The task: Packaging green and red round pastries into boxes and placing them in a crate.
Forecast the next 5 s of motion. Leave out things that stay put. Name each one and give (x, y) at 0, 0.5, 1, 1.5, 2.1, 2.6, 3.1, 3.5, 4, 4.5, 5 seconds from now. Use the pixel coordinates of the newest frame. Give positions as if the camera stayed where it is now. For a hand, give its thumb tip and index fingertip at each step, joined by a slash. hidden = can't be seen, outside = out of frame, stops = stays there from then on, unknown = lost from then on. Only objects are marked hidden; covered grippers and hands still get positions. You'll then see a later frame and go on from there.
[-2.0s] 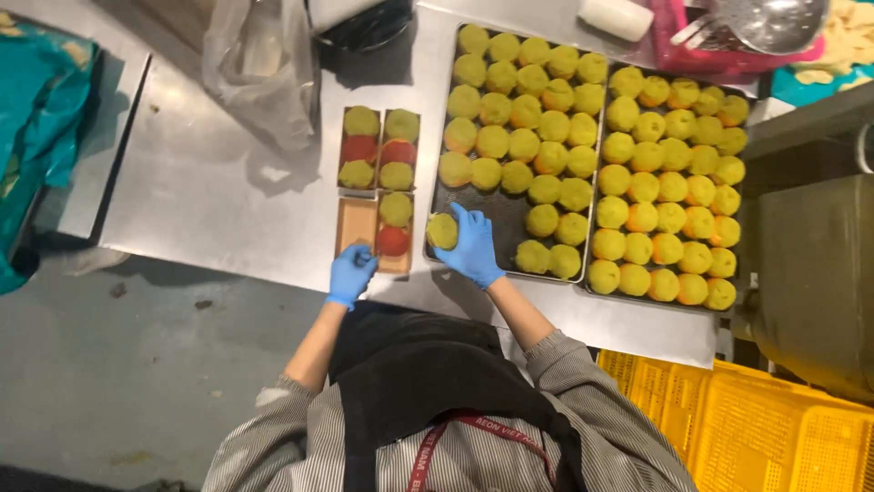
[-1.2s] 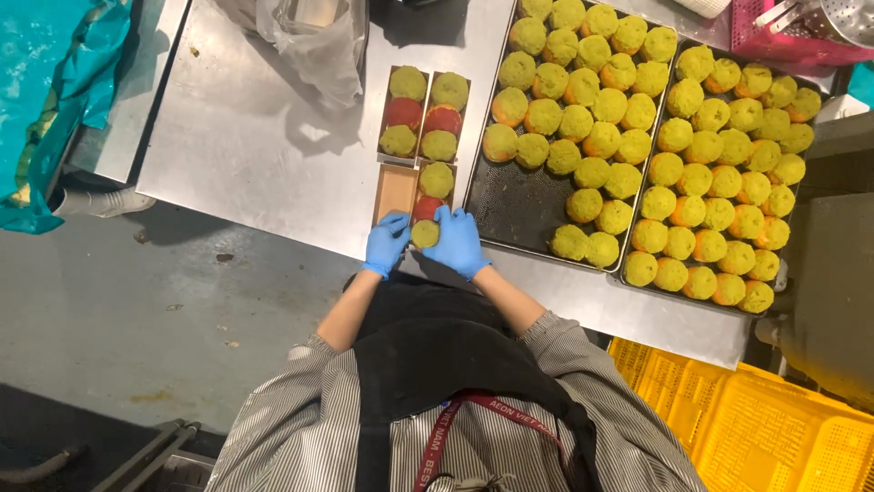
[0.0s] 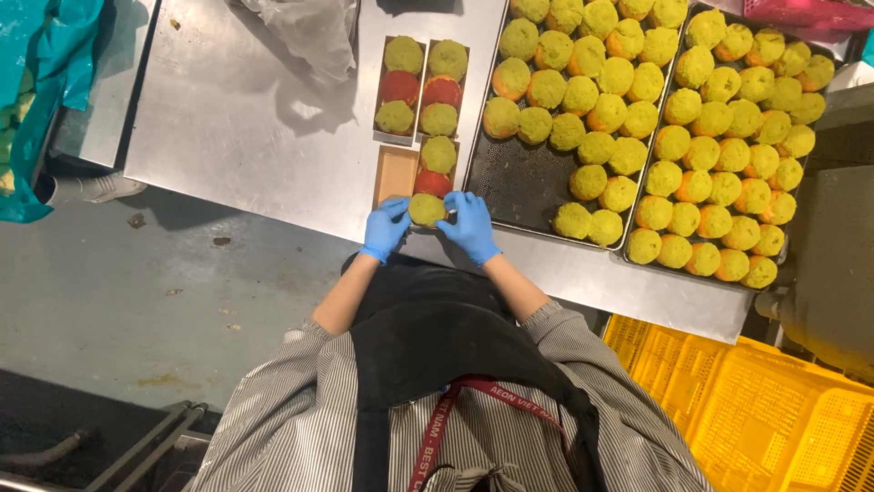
green round pastry: (572, 220) (572, 220) (580, 223) (394, 171) (397, 175) stops
red round pastry: hidden hidden hidden hidden hidden outside outside outside outside outside (801, 135)
brown cardboard pastry box: (395, 179) (395, 179) (395, 179) (397, 202) (410, 181) (410, 181) (410, 181) (410, 181) (410, 181) (410, 181) (410, 190)
left hand: (410, 212)/(411, 199) (405, 209)/(405, 198) (386, 199)/(373, 174) (386, 209)/(379, 182) (375, 210)/(367, 181) (547, 197)/(538, 188) (623, 201)/(629, 205) (619, 194)/(628, 197) (617, 196)/(631, 189) (569, 200)/(580, 188) (419, 189)/(409, 168)
right hand: (435, 222)/(447, 200) (547, 201)/(560, 185) (561, 230)/(599, 210) (398, 192)/(401, 154) (405, 187)/(406, 157) (655, 257)/(691, 233) outside outside outside outside (766, 160)/outside

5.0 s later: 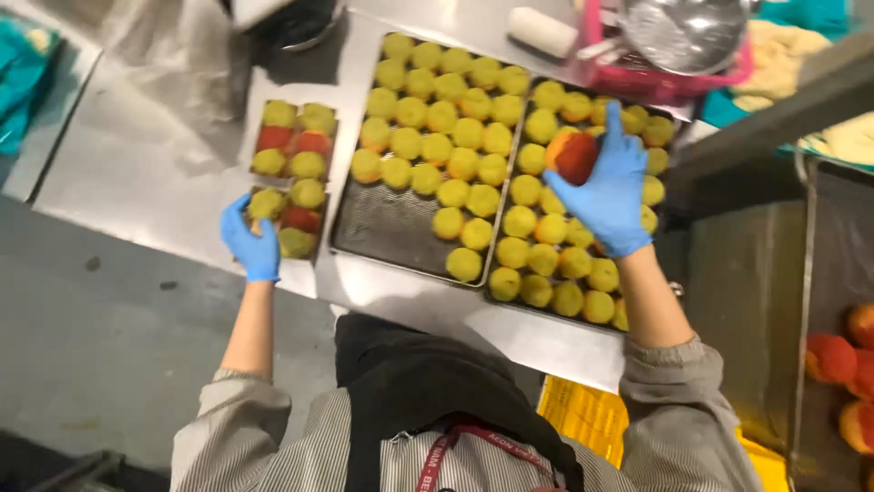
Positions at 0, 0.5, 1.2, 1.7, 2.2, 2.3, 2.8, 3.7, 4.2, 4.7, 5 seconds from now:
red round pastry: (572, 156) (237, 241) (227, 248) (220, 236) stops
green round pastry: (395, 172) (395, 172) (395, 172) (395, 172) (392, 175) (386, 178) (238, 274) (234, 261) (206, 262) stops
brown cardboard pastry box: (262, 223) (281, 236) (275, 238) (274, 236) (272, 236) (272, 237) (269, 237) (264, 233) (233, 236) (228, 239) (209, 234)
left hand: (265, 221)/(249, 201) (258, 257)/(247, 237) (256, 266)/(252, 250) (263, 264)/(252, 246) (262, 264)/(255, 246) (261, 264)/(255, 247) (256, 263)/(254, 245) (255, 267)/(253, 243) (244, 254)/(239, 232) (230, 244)/(230, 227) (226, 211)/(256, 200)
right hand: (547, 180)/(618, 110) (253, 258)/(246, 204) (258, 265)/(252, 219) (294, 234)/(312, 205) (385, 190)/(407, 160) (383, 191)/(401, 162) (248, 289)/(261, 252) (258, 272)/(260, 252) (255, 235)/(244, 210) (263, 233)/(254, 214) (313, 229)/(306, 199)

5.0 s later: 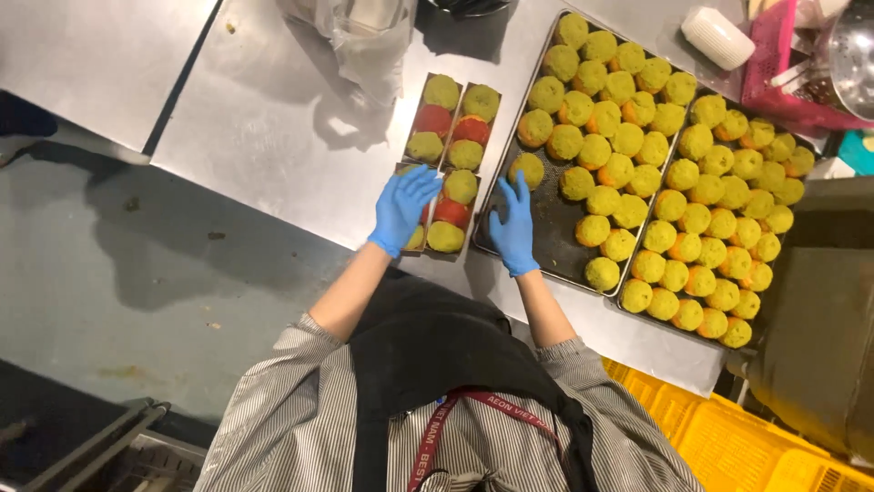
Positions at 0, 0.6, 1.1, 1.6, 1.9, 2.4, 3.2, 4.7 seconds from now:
clear plastic lid: hidden hidden hidden hidden hidden (428, 201) (436, 203) (451, 188)
left hand: (398, 175)/(425, 169) (619, 252)/(632, 239) outside outside outside (398, 158)/(399, 153) (410, 209)/(416, 189) (426, 226)/(432, 215)
right hand: (495, 209)/(500, 179) (619, 249)/(625, 229) (557, 252)/(560, 230) (516, 231)/(517, 212) (510, 224)/(511, 205) (490, 193)/(469, 174) (427, 226)/(431, 172) (412, 228)/(429, 171)

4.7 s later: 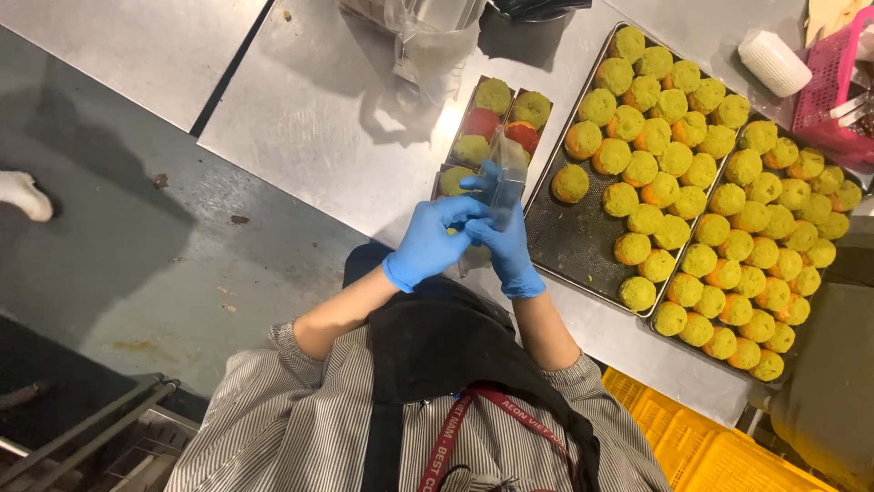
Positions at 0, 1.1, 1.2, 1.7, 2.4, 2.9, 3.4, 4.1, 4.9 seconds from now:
green round pastry: (456, 180) (456, 180) (456, 180) (456, 180) (434, 167) (397, 177) (390, 185) (373, 189) (356, 192)
red round pastry: (455, 192) (455, 192) (455, 192) (455, 192) (436, 196) (412, 199) (409, 198) (397, 192) (391, 179)
green round pastry: (449, 219) (449, 219) (449, 219) (449, 219) (438, 223) hidden hidden (424, 192) (418, 196)
brown cardboard pastry box: (453, 189) (453, 189) (453, 189) (453, 189) (436, 197) (411, 198) (407, 198) (397, 193) (390, 197)
clear plastic lid: (497, 202) (384, 171) (380, 176) (473, 201) (490, 200) (417, 195) (411, 200) (399, 194) (389, 195)
clear plastic lid: (507, 189) (592, 225) (587, 230) (580, 245) stops
left hand: (480, 225)/(486, 214) (374, 159)/(380, 153) (364, 169)/(371, 160) (460, 207)/(468, 198) (416, 189)/(414, 192) (350, 188)/(347, 171) (379, 199)/(403, 168) (399, 217)/(387, 161) (420, 221)/(417, 166)
right hand: (467, 225)/(486, 169) (565, 233)/(610, 217) (553, 233)/(612, 221) (447, 245)/(509, 189) (464, 217)/(511, 181) (410, 214)/(425, 164) (421, 229)/(419, 174) (447, 195)/(452, 181) (438, 183)/(440, 177)

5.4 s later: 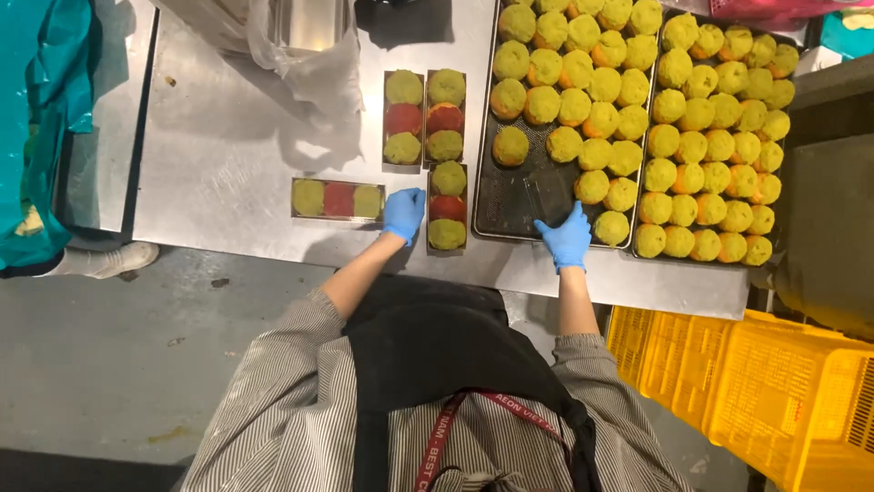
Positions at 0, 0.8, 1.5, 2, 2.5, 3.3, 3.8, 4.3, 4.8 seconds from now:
green round pastry: (447, 234) (454, 240) (459, 246) (406, 222) (402, 226) (400, 226) (404, 230) (397, 238) (466, 267)
brown cardboard pastry box: (447, 208) (447, 208) (435, 237) (390, 240) (385, 242) (383, 242) (387, 244) (390, 253) (396, 238)
clear plastic lid: (549, 205) (434, 205) (435, 236) (388, 240) (383, 242) (381, 242) (384, 245) (387, 255) (394, 237)
left hand: (423, 195)/(421, 197) (390, 205)/(392, 190) (410, 234)/(419, 215) (391, 268)/(358, 228) (389, 266)/(354, 231) (388, 267)/(352, 230) (389, 271)/(355, 234) (403, 270)/(358, 234) (388, 242)/(363, 222)
right hand: (537, 223)/(585, 201) (426, 220)/(451, 177) (478, 248)/(475, 243) (429, 222)/(424, 213) (426, 224)/(416, 212) (426, 227)/(422, 218) (407, 200)/(404, 200) (390, 238)/(382, 215) (398, 265)/(395, 217)

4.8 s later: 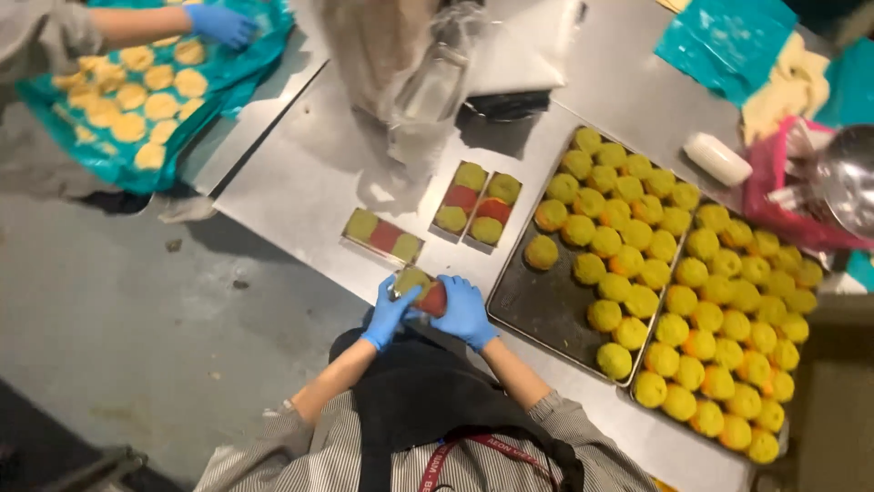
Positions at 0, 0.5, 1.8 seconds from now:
green round pastry: (484, 343) (557, 405) hidden
red round pastry: (385, 236) (385, 236) outside
brown cardboard pastry box: (384, 238) (384, 238) outside
brown cardboard pastry box: (430, 297) (575, 368) outside
clear plastic lid: (384, 236) (384, 236) outside
clear plastic lid: (430, 295) (576, 366) outside
left hand: (423, 298)/(408, 274) (525, 301)/(531, 274) outside
right hand: (425, 319)/(438, 278) (584, 378)/(587, 362) outside

